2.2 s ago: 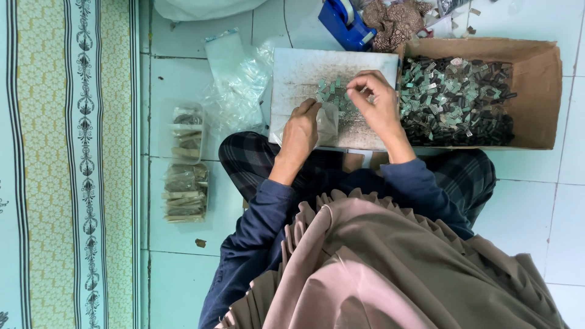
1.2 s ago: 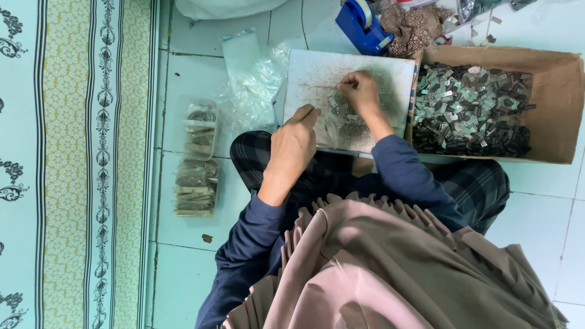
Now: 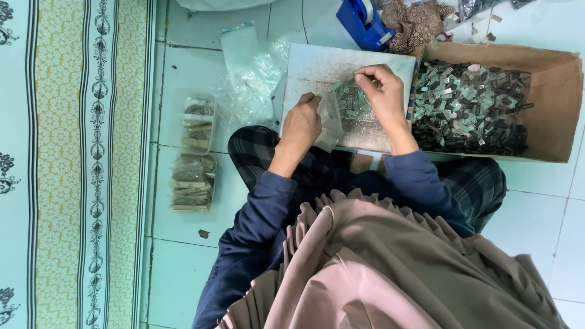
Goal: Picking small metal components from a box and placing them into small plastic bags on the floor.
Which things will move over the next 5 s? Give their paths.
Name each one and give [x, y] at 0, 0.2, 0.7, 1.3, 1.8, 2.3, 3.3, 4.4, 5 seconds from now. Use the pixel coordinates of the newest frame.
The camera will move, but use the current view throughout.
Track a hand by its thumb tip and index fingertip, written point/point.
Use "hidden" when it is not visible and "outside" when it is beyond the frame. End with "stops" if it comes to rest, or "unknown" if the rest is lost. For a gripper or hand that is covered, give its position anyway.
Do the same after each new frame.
small clear plastic bag: [329, 122] [330, 125] [320, 122] [324, 125] [321, 117] [327, 118] [335, 117] [328, 112] [317, 124]
left hand: [314, 114]/[319, 98] [313, 110]/[318, 95] [298, 125]/[307, 104] [309, 111]/[310, 97] [296, 126]/[310, 98] [308, 110]/[315, 98] [324, 109]/[326, 94] [315, 106]/[316, 90] [292, 127]/[303, 100]
right hand: [354, 79]/[354, 75] [337, 91]/[334, 85] [349, 89]/[350, 81] [337, 85]/[336, 79] [339, 89]/[339, 85] [336, 88]/[334, 85] [357, 87]/[361, 81] [339, 88]/[342, 82] [346, 100]/[351, 94]

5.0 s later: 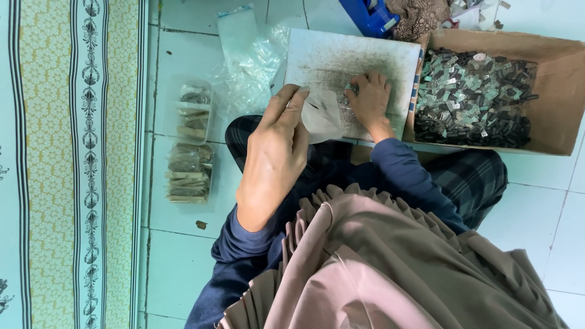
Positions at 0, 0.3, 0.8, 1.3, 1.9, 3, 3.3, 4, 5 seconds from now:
small clear plastic bag: [321, 115] [333, 104] [331, 109] [331, 109] [325, 104] [335, 100] [334, 112] [345, 96] [348, 90]
left hand: [295, 119]/[306, 90] [318, 101]/[319, 84] [320, 105]/[319, 88] [320, 106]/[319, 90] [305, 107]/[312, 85] [320, 102]/[324, 84] [307, 112]/[320, 80] [329, 94]/[336, 77] [331, 89]/[339, 76]
right hand: [348, 90]/[353, 84] [348, 91]/[354, 84] [347, 90]/[353, 79] [348, 85]/[350, 71] [347, 85]/[348, 81] [363, 83]/[362, 76] [358, 105]/[358, 99] [363, 79]/[366, 72] [365, 72]/[365, 65]

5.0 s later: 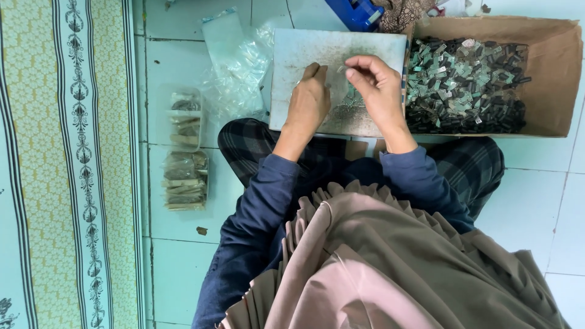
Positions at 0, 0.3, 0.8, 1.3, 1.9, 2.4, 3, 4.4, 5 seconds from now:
small clear plastic bag: [335, 90] [315, 93] [327, 91] [325, 95] [320, 98] [319, 99] [331, 94] [327, 90] [323, 91]
left hand: [319, 90]/[326, 76] [294, 98]/[302, 70] [311, 94]/[314, 74] [308, 94]/[315, 68] [296, 100]/[309, 73] [301, 95]/[309, 73] [310, 93]/[320, 70] [309, 87]/[314, 64] [303, 90]/[315, 67]
right hand: [350, 71]/[350, 64] [356, 72]/[356, 62] [356, 82]/[353, 76] [365, 77]/[360, 62] [349, 73]/[347, 69] [337, 98]/[341, 94] [341, 77]/[345, 70] [344, 68]/[349, 60] [356, 94]/[356, 87]

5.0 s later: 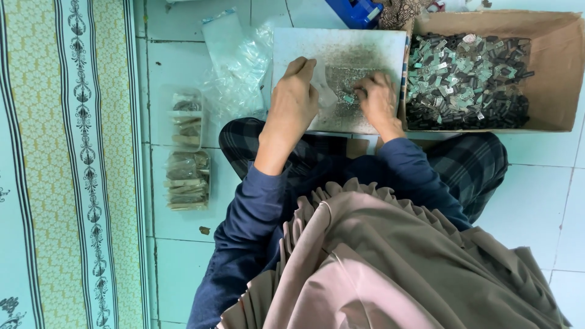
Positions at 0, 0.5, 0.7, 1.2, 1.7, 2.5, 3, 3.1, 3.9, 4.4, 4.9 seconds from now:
small clear plastic bag: [323, 90] [339, 88] [342, 90] [322, 88] [324, 84] [314, 92] [327, 94] [330, 94] [332, 89] [334, 86] [326, 85]
left hand: [303, 88]/[314, 66] [324, 88]/[327, 67] [325, 89]/[334, 75] [302, 90]/[310, 62] [303, 90]/[312, 63] [290, 93]/[299, 58] [309, 97]/[316, 79] [312, 97]/[319, 77] [312, 92]/[320, 62] [313, 88]/[322, 62] [307, 91]/[315, 61]
right hand: [357, 93]/[356, 85] [372, 79]/[372, 74] [358, 74]/[357, 67] [347, 99]/[349, 91] [350, 85]/[352, 83] [345, 100]/[349, 94] [361, 79]/[360, 76] [389, 65]/[390, 57] [353, 86]/[360, 87] [353, 68]/[355, 63] [357, 82]/[365, 73]

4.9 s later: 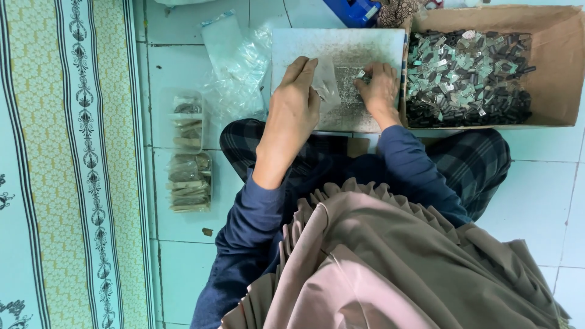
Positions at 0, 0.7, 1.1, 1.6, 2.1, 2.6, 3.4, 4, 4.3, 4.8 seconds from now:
small clear plastic bag: [325, 84] [331, 83] [326, 76] [337, 85] [343, 81] [338, 79] [344, 81] [347, 80] [347, 78] [340, 80]
left hand: [306, 90]/[314, 60] [312, 85]/[317, 58] [308, 83]/[314, 51] [318, 87]/[326, 63] [323, 88]/[330, 58] [319, 86]/[326, 59] [323, 86]/[331, 57] [328, 87]/[335, 55] [326, 85]/[334, 54] [321, 84]/[329, 55]
right hand: [357, 81]/[365, 72] [356, 64]/[358, 58] [368, 95]/[367, 81] [368, 93]/[370, 89] [362, 65]/[363, 61] [359, 101]/[362, 98] [362, 76]/[363, 69] [377, 78]/[376, 77] [370, 63]/[365, 56] [373, 91]/[371, 92]

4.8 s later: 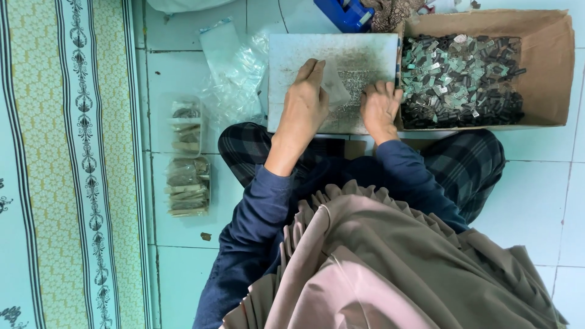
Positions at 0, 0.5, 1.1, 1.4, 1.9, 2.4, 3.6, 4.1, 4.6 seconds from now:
small clear plastic bag: [335, 86] [337, 81] [336, 69] [333, 67] [334, 56] [329, 103] [340, 106] [342, 126] [338, 133]
left hand: [316, 89]/[323, 62] [319, 87]/[325, 60] [316, 76]/[322, 47] [314, 72]/[318, 41] [287, 78]/[285, 55] [281, 100]/[282, 84] [340, 125]/[338, 111] [337, 110]/[343, 97] [353, 118]/[359, 92]
right hand: [367, 97]/[366, 98] [371, 95]/[367, 81] [360, 63]/[355, 46] [327, 90]/[328, 64] [336, 65]/[336, 65] [336, 112]/[330, 108] [351, 127]/[350, 118] [346, 142]/[344, 134] [344, 154]/[336, 142]

